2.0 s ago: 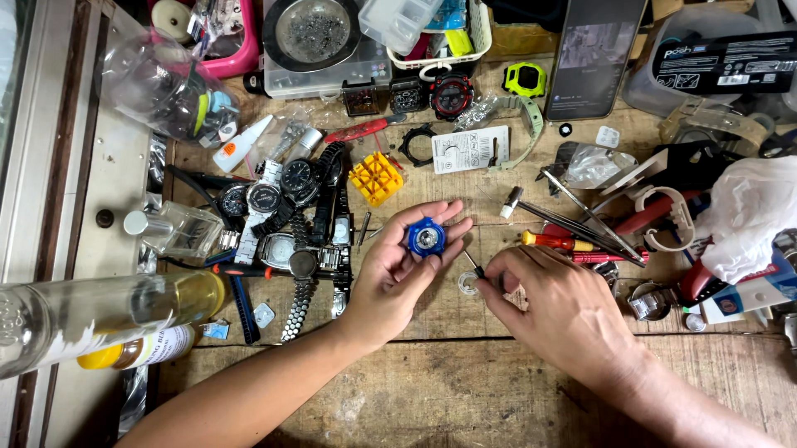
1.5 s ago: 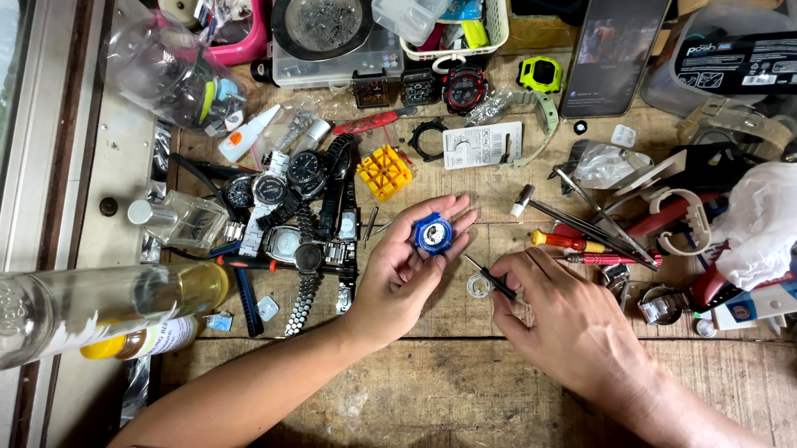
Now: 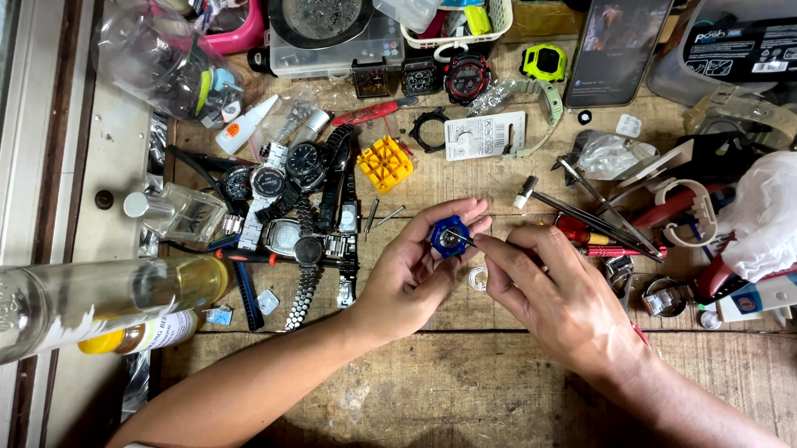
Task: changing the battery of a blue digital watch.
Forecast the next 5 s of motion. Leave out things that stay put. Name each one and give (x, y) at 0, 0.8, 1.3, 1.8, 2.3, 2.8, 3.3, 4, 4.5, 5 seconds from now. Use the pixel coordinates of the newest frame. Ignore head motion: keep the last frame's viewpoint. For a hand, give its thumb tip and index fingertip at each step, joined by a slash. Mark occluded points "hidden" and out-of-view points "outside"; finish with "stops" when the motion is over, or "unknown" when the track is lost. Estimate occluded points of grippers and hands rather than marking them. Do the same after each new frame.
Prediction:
small black screwdriver: (471, 243) (496, 250) (477, 259) (467, 257) (473, 257) (470, 254) (465, 254) (463, 252) (496, 226) (525, 202)
left hand: (460, 272)/(475, 208) (467, 278)/(482, 216) (462, 281)/(478, 218) (463, 276)/(482, 218) (462, 277)/(479, 214) (463, 280)/(482, 218) (464, 278)/(482, 218) (466, 278)/(486, 220) (464, 277)/(479, 216) (462, 250)/(486, 216)
right hand: (492, 262)/(483, 238) (527, 272)/(523, 245) (514, 276)/(508, 263) (500, 285)/(492, 272) (507, 291)/(502, 275) (503, 290)/(495, 272) (498, 296)/(489, 272) (499, 291)/(488, 274) (566, 264)/(581, 285) (541, 246)/(549, 225)

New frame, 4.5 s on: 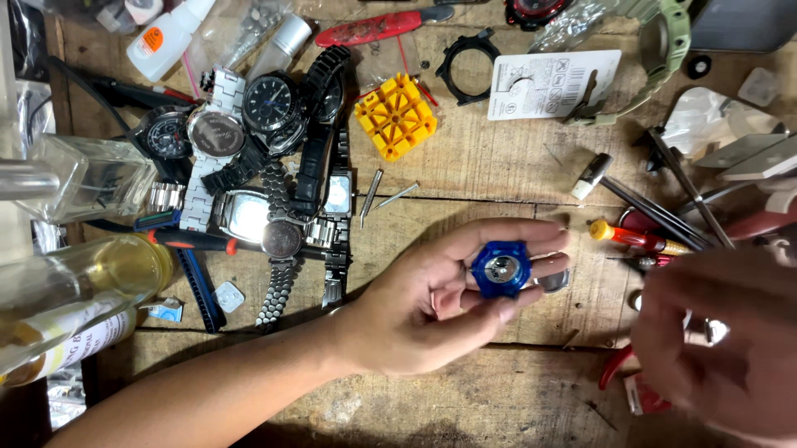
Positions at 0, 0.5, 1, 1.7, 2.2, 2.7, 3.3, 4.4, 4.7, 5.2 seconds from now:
blue watch case: (502, 269) (503, 268) (488, 266) (496, 269) (501, 275) (510, 279) (513, 285) (511, 275) (511, 277) (530, 267)
small black screwdriver: (573, 255) (611, 212) (618, 225) stops
white plastic spacer ring: hidden hidden (523, 305) (568, 285) (547, 272) (526, 269) (515, 280) (509, 274) (509, 277) (529, 272)
left hand: (510, 319)/(550, 238) (519, 292)/(561, 239) (503, 298)/(536, 227) (501, 287)/(553, 231) (490, 289)/(552, 238) (487, 284)/(555, 236) (498, 297)/(562, 242) (507, 305)/(561, 220) (505, 308)/(562, 210) (523, 301)/(563, 241)
right hand: (649, 301)/(667, 334) (610, 263)/(627, 235) (516, 322)/(531, 301) (553, 301)/(569, 268) (557, 310)/(557, 259) (524, 304)/(541, 254) (510, 304)/(537, 275) (524, 294)/(538, 259) (523, 298)/(531, 255) (537, 287)/(549, 243)

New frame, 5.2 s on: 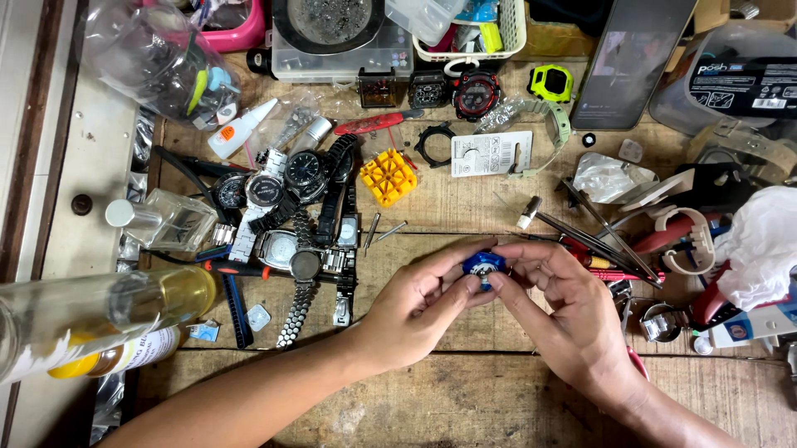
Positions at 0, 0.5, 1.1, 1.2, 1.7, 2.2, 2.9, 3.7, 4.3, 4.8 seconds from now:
blue watch case: (483, 268) (483, 273) (489, 273) (489, 273) (487, 272) (485, 275) (457, 249) (471, 255) (484, 259) (500, 272)
white plastic spacer ring: (483, 271) (481, 275) (488, 276) (487, 276) (486, 276) (485, 280) (458, 251) (471, 256) (484, 261) (500, 273)
round metal watch case back: hidden hidden hidden hidden hidden hidden (516, 292) (515, 304) (507, 295) (501, 287)
left hand: (477, 286)/(499, 244) (479, 299)/(492, 233) (483, 299)/(493, 237) (483, 298)/(496, 241) (479, 293)/(489, 236) (481, 293)/(496, 256) (450, 258)/(462, 231) (460, 278)/(474, 229) (475, 289)/(487, 232) (487, 306)/(508, 247)
right hand: (492, 286)/(497, 255) (491, 289)/(494, 255) (496, 292)/(496, 259) (495, 295)/(501, 259) (493, 289)/(494, 262) (497, 290)/(495, 271) (512, 313)/(518, 291) (517, 318)/(506, 295) (530, 298)/(530, 292) (520, 299)/(516, 277)

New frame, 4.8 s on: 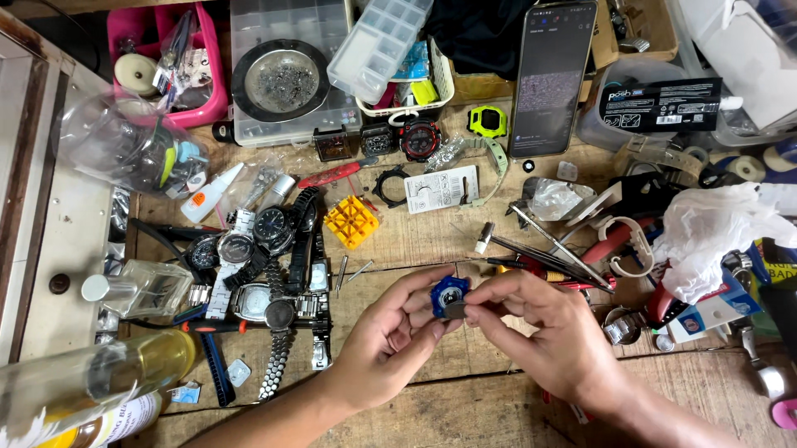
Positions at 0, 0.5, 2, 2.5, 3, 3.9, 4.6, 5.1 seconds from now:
round metal watch case back: (456, 310) (453, 304) (456, 306) (472, 290) (462, 296) (453, 303) (448, 301) (447, 308)
left hand: (442, 330)/(454, 272) (440, 327)/(449, 268) (442, 325)/(449, 269) (446, 327)/(439, 275) (447, 328)/(437, 279) (448, 329)/(451, 278) (442, 321)/(450, 282) (444, 323)/(451, 289)
right hand: (474, 319)/(468, 299) (473, 306)/(468, 294) (476, 308)/(476, 298) (484, 297)/(477, 276) (473, 301)/(459, 277) (461, 309)/(458, 288) (457, 312)/(468, 278) (459, 311)/(459, 290)

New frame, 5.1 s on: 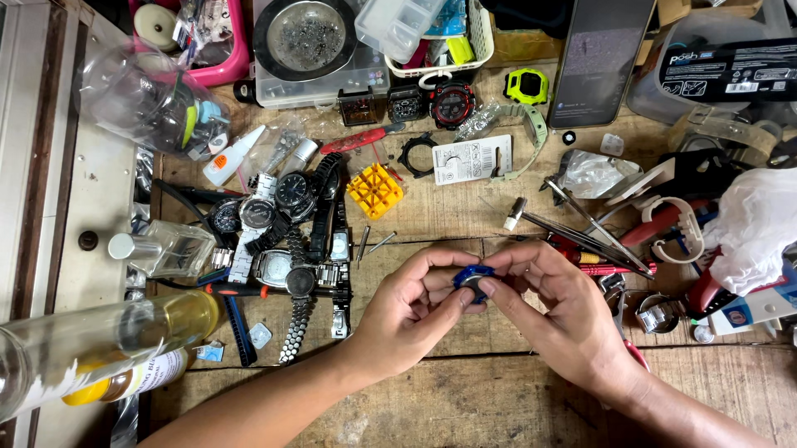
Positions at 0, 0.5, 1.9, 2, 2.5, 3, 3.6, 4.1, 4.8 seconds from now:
right hand: (487, 290)/(488, 268) (502, 282)/(491, 263) (505, 277)/(509, 268) (497, 280)/(499, 269) (490, 280)/(499, 275) (487, 285)/(494, 278) (488, 290)/(492, 280) (493, 290)/(494, 281) (499, 295)/(500, 280)

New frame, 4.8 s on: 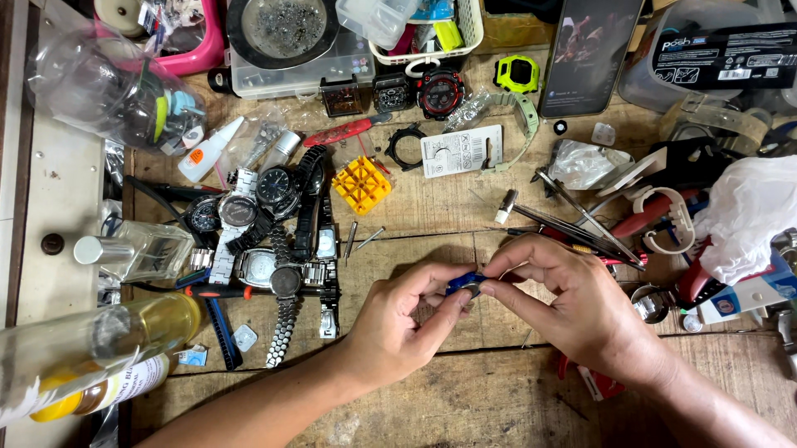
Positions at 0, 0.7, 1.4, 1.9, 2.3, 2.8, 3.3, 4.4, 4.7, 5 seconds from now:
blue watch case: (466, 285) (460, 284) (459, 282) (458, 283) (458, 284) (459, 285) (455, 272) (448, 267) stops
round metal watch case back: (470, 290) (465, 292) (463, 289) (463, 289) (463, 290) (464, 291) (457, 276) (450, 270) stops
red screwdriver with yellow collar: hidden (559, 243) (559, 243) (559, 243) (559, 243) (559, 243) (559, 243) (559, 243) (559, 243) (543, 250)
left hand: (465, 304)/(474, 273) (466, 302)/(474, 270) (464, 301)/(470, 272) (460, 302)/(468, 277) (462, 304)/(469, 279) (462, 304)/(468, 275) (457, 290)/(464, 265) (453, 284)/(461, 248) stops
right hand: (489, 292)/(490, 276) (488, 296)/(480, 282) (483, 287)/(482, 274) (488, 287)/(486, 274) (489, 288)/(485, 271) (484, 290)/(479, 280) (528, 269)/(520, 243) (580, 275)/(571, 256) (555, 278)/(557, 253) (516, 249)/(516, 228)

